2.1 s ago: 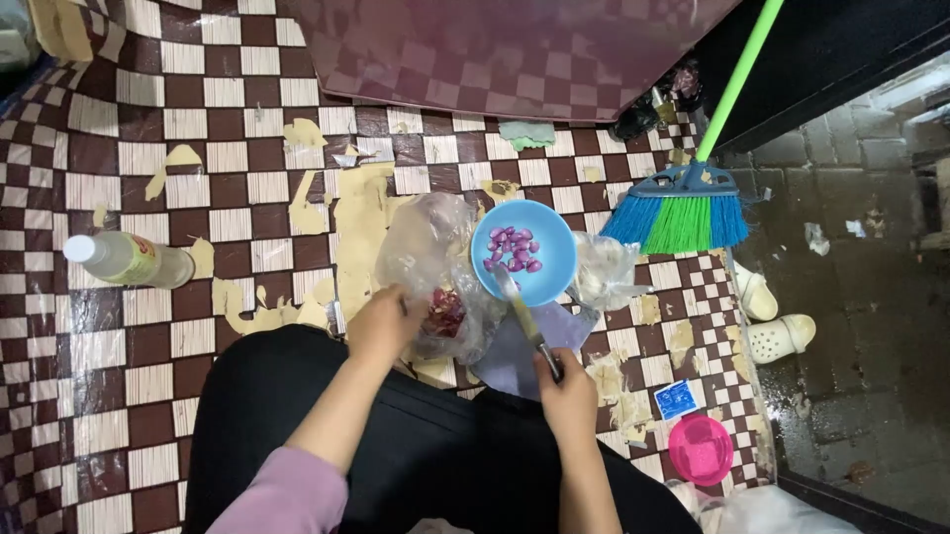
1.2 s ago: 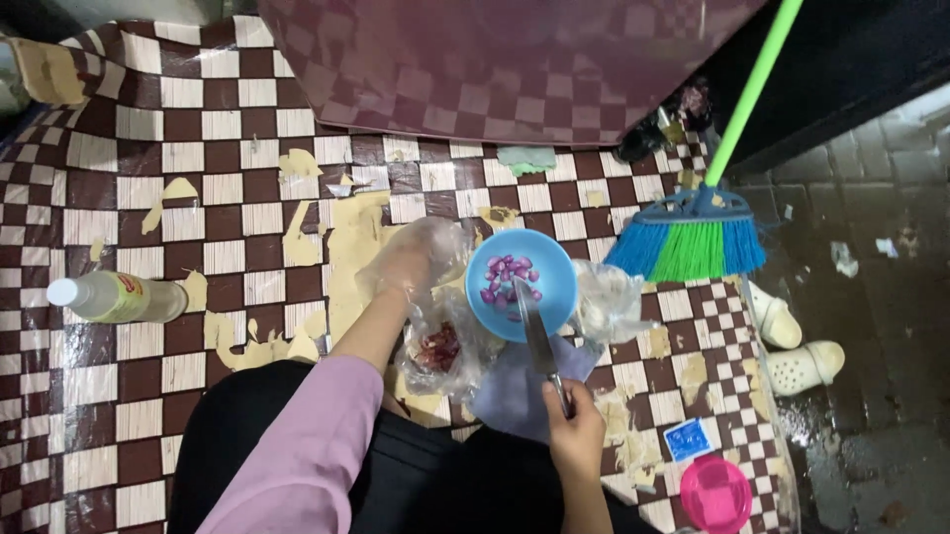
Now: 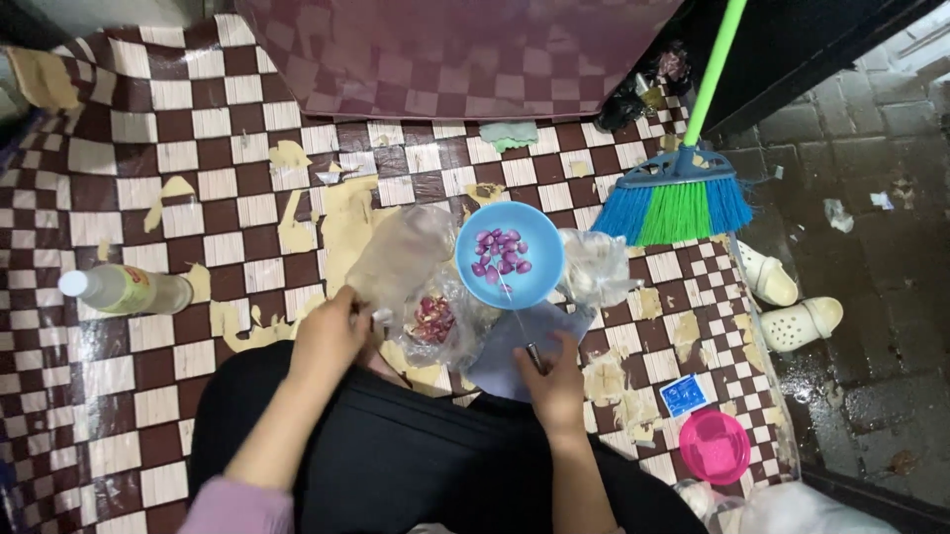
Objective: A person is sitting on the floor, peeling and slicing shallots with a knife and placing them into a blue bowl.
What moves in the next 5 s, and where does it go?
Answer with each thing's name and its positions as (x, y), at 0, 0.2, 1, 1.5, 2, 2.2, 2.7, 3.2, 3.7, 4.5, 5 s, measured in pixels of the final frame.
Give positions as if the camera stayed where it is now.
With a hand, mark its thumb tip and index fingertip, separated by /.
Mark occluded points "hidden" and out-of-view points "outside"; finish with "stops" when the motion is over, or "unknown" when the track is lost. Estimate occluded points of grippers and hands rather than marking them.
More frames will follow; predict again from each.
kitchen knife: (524, 332) (502, 323) (424, 313) (436, 308) (440, 319) (447, 314) (447, 315) (458, 321) (449, 316) (433, 307) (430, 310)
small purple shallot: hidden (438, 358) (419, 328) (427, 326) (434, 328) (441, 327) (442, 327) (430, 321) (412, 313) (431, 324) (429, 327)
left hand: (364, 318)/(358, 306) (433, 366)/(440, 350) (433, 334)/(427, 319) (437, 332)/(429, 320) (438, 331)/(434, 321) (441, 329)/(440, 326) (443, 333)/(444, 318) (424, 322)/(433, 311) (404, 315)/(407, 304) (430, 322)/(429, 315) (431, 330)/(429, 319)
right hand: (518, 354)/(549, 340) (516, 354)/(538, 326) (442, 344)/(450, 323) (448, 340)/(449, 322) (453, 339)/(448, 327) (463, 336)/(455, 325) (459, 337)/(450, 326) (467, 332)/(455, 324) (460, 335)/(454, 326) (447, 340)/(444, 320) (445, 339)/(444, 316)

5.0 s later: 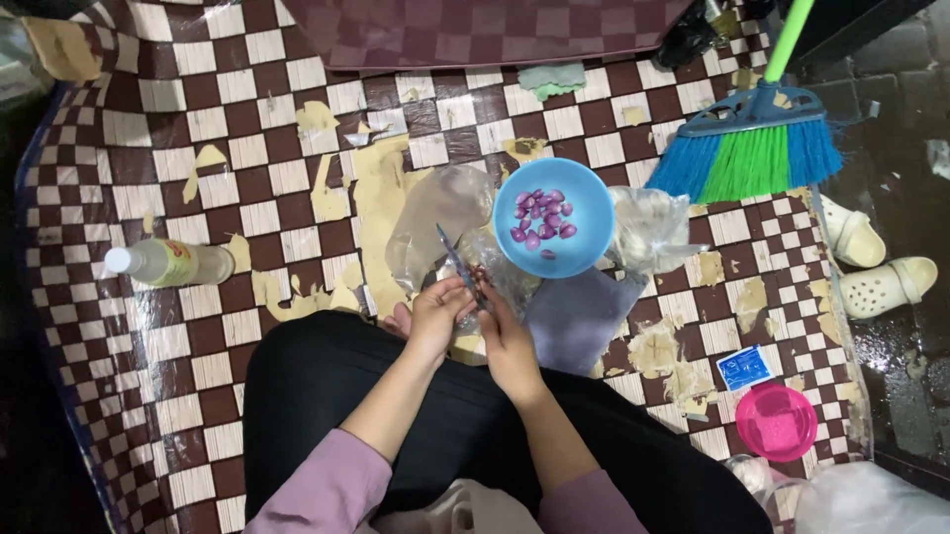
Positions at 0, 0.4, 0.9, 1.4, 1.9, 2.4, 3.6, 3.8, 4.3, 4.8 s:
kitchen knife: (466, 276) (465, 275) (477, 285) (488, 295) (482, 290) (472, 285) (458, 285) stops
small purple shallot: (468, 291) (467, 290) (468, 290) (468, 291) (469, 290) (446, 286) (448, 285) (448, 286) (448, 281) (457, 286)
left hand: (470, 294)/(468, 281) (471, 296)/(468, 286) (465, 300)/(462, 286) (462, 289)/(463, 285) (462, 287)/(464, 282) (437, 278)/(439, 272) (437, 277)/(443, 274) (438, 277)/(443, 274) (438, 275)/(441, 273) (451, 279)/(454, 277)

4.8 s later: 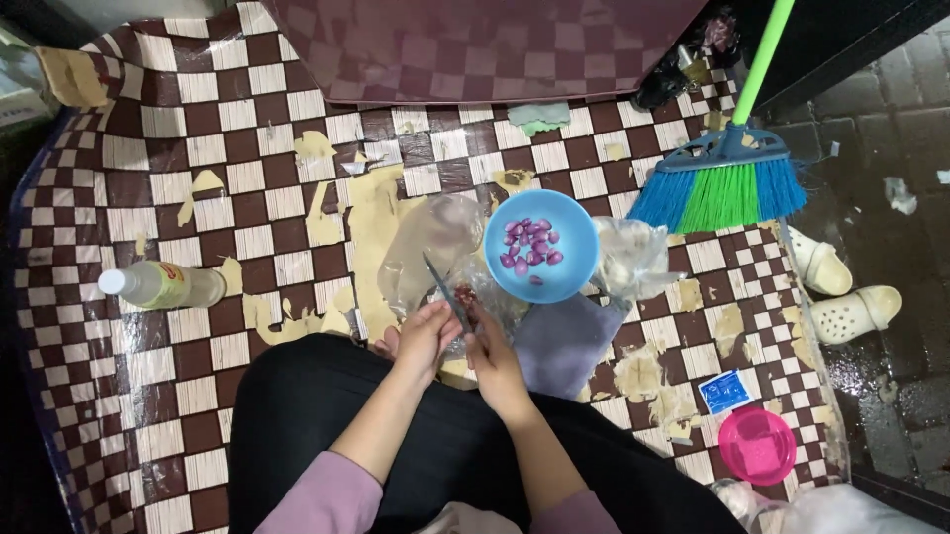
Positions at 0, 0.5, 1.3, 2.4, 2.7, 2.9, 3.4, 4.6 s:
kitchen knife: (456, 306) (456, 308) (465, 298) (454, 302) (475, 312) (472, 302) (459, 297) (457, 298)
right hand: (470, 333)/(475, 307) (470, 337)/(468, 313) (482, 330)/(473, 309) (470, 332)/(464, 304) (487, 325)/(475, 308) (483, 325)/(476, 304) (474, 327)/(470, 297) (472, 330)/(468, 303)

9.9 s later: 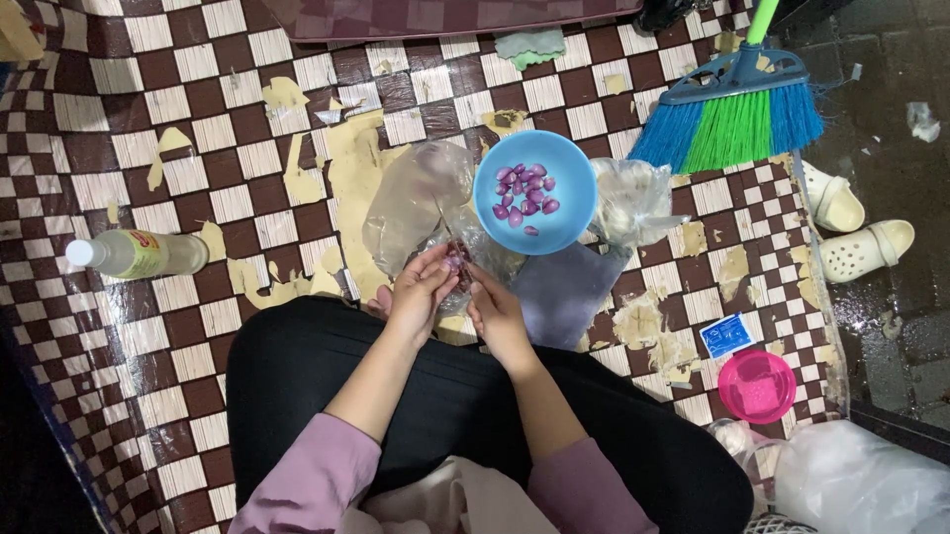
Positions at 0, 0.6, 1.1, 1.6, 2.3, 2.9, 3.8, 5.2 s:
kitchen knife: (462, 257) (458, 255) (461, 273) (451, 273) (449, 272) (460, 263) (554, 246) (546, 250)
translucent plastic bag of shallots: (417, 196) (417, 196) (417, 196) (417, 196) (417, 196) (417, 196) (417, 196) (446, 171)
small purple shallot: (453, 263) (450, 264) (432, 263) (430, 265) (429, 264) (469, 281) hidden hidden
left hand: (449, 266)/(444, 246) (445, 267)/(435, 242) (425, 266)/(411, 245) (426, 265)/(410, 247) (427, 264)/(413, 246) (431, 265)/(418, 244) (395, 303)/(396, 293) (425, 195)/(428, 205)
right hand: (478, 285)/(470, 267) (477, 286)/(467, 268) (477, 291)/(474, 270) (460, 292)/(467, 273) (459, 296)/(470, 268) (469, 287)/(481, 268) (552, 267)/(553, 249) (545, 266)/(543, 252)

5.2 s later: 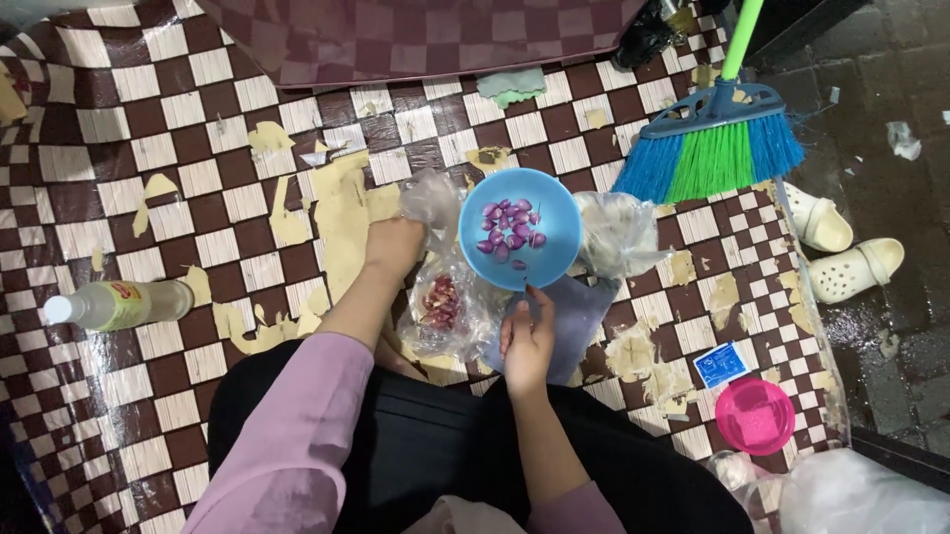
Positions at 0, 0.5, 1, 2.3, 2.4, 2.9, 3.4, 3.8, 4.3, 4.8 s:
kitchen knife: (528, 288) (527, 286) (525, 287) (525, 292) (524, 290) (522, 289) (517, 287) (471, 317) (493, 304) (502, 311)
translucent plastic bag of shallots: (429, 208) (414, 208) (420, 212) (396, 210) (397, 212) (389, 220) (380, 229) stops
small purple shallot: hidden hidden hidden hidden hidden (352, 268) (360, 328) (431, 345) (453, 341) (445, 316)
left hand: (408, 233)/(412, 242) (404, 247)/(391, 248) (397, 236)/(391, 240) (375, 250)/(371, 234) (364, 260)/(365, 240) (368, 281)/(347, 269) (366, 336)/(324, 280) (440, 360)/(433, 298) (460, 349)/(456, 332) (449, 327)/(440, 310)
right hand: (528, 305)/(526, 290) (528, 304)/(526, 288) (527, 304)/(525, 289) (527, 308)/(523, 291) (526, 307)/(522, 291) (524, 308)/(521, 291) (517, 310)/(527, 286) (436, 342)/(499, 273) (462, 332)/(522, 281) (501, 322)/(568, 287)

